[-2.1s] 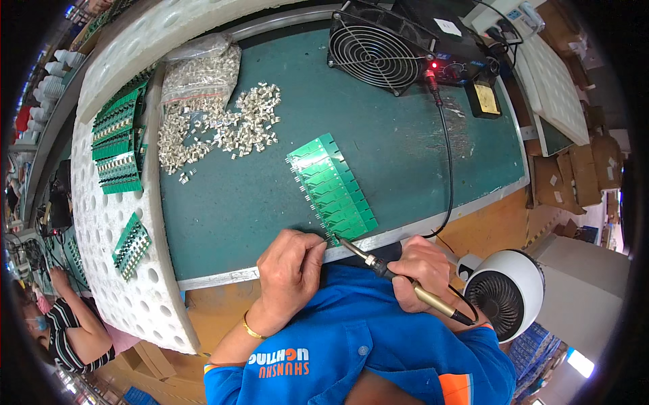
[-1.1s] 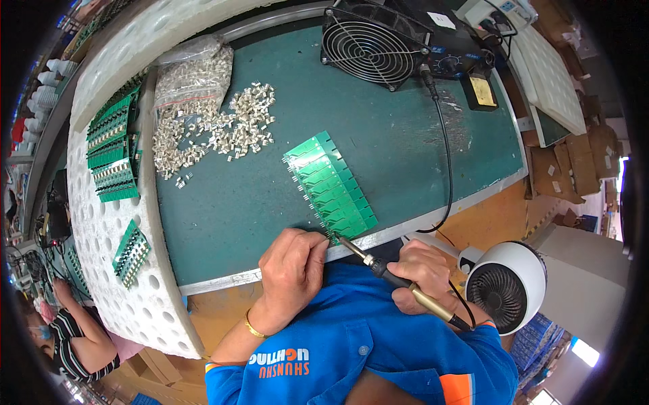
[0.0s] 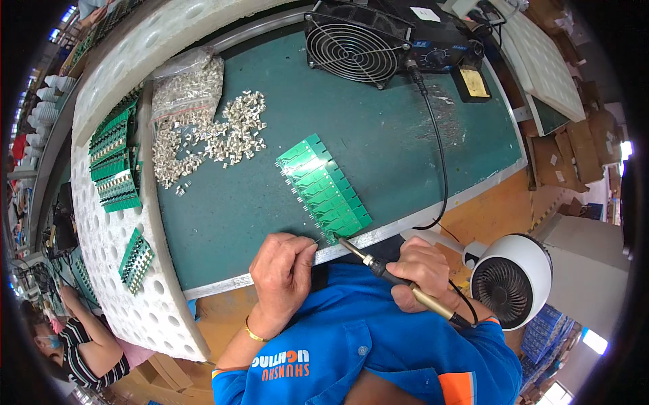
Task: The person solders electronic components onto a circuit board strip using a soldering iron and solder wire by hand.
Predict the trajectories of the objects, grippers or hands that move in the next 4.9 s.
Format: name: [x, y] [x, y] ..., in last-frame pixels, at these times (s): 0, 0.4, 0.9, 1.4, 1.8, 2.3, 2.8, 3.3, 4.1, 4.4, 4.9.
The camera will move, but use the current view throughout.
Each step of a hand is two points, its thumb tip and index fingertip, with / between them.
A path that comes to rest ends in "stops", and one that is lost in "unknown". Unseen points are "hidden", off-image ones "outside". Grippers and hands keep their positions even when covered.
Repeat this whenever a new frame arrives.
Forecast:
soldering iron: [391, 275] [398, 265] [397, 265] [368, 225] [370, 222] [372, 221] [372, 218] [395, 243] [392, 252] [392, 252] [389, 257]
thin solder wire: [317, 242] [322, 242] [324, 241] [305, 242] [316, 239] [307, 257] [302, 227] [305, 226] [314, 224] stops
left hand: [311, 244]/[309, 244] [315, 249]/[311, 245] [319, 247]/[315, 244] [301, 244]/[295, 248] [314, 239]/[317, 232] [314, 243]/[310, 233] [313, 222]/[316, 214] [318, 224]/[316, 218] stops
right hand: [383, 292]/[390, 268] [394, 262]/[398, 256] [394, 262]/[397, 255] [357, 256]/[360, 239] [359, 233]/[359, 229] [359, 232]/[362, 227] [360, 236]/[363, 226] [397, 265]/[389, 244] [390, 268]/[384, 256] [389, 265]/[385, 256] [388, 265]/[384, 263]

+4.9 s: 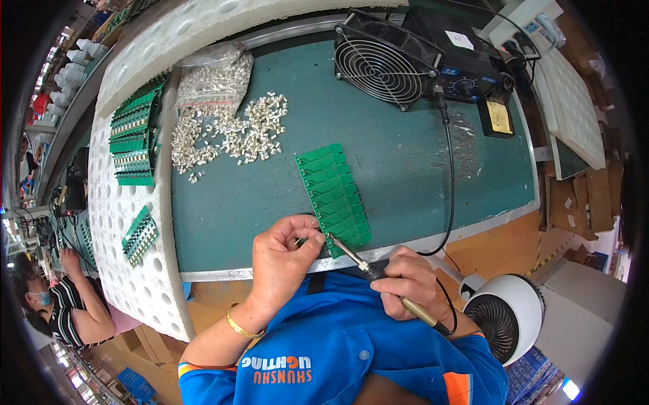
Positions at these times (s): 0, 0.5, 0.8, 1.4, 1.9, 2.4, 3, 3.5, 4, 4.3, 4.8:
soldering iron: [382, 277] [390, 276] [391, 268] [360, 214] [364, 218] [372, 217] [385, 213] [389, 211] stops
green circuit board strip: [333, 198] [324, 197] [329, 197] [329, 195] [332, 195] [336, 193] [343, 190] stops
thin solder wire: [314, 235] [304, 234] [304, 230] [302, 227] [304, 229] [313, 254] [316, 247] [319, 242] [322, 241] [322, 243] [332, 241]
small silver connector: hidden hidden hidden [329, 253] [329, 253] [331, 252] [332, 251] [331, 237] [338, 238] [339, 239] [349, 239]
left hand: [321, 237]/[316, 225] [314, 235]/[309, 221] [317, 231]/[312, 217] [314, 222]/[315, 213] [317, 227]/[319, 216] [326, 251]/[324, 235] [332, 253]/[334, 245] [334, 241]/[330, 234] [340, 240]/[338, 234] [342, 240]/[337, 235] [351, 240]/[341, 235]
right hand: [381, 285]/[376, 283] [386, 284]/[384, 283] [387, 284]/[386, 273] [346, 238]/[349, 226] [348, 242]/[347, 226] [348, 249]/[356, 226] [358, 244]/[370, 220] [366, 242]/[378, 218] [365, 242]/[379, 217] stops

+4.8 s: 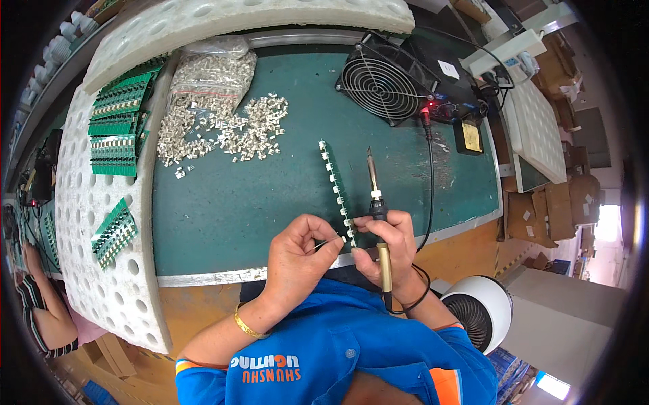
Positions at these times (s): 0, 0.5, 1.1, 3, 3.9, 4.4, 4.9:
soldering iron: [379, 216] [378, 217] [372, 221] [347, 224] [374, 229] [320, 222] [358, 225]
green circuit board strip: [338, 193] [338, 194] [337, 197] [322, 193] [328, 198] [324, 193] [324, 193]
thin solder wire: [323, 243] [324, 248] [317, 247] hidden [293, 246] [294, 248] [303, 247]
left hand: [342, 241]/[333, 236] [343, 244]/[335, 241] [334, 247]/[324, 241] [309, 244]/[298, 222] [312, 244]/[299, 218] [309, 244]/[297, 218] [313, 245]/[302, 239]
right hand: [351, 247]/[370, 220] [348, 252]/[368, 223] [341, 255]/[363, 226] [330, 249]/[342, 231] [351, 245]/[364, 235] [314, 247]/[316, 233] [341, 250]/[351, 235]

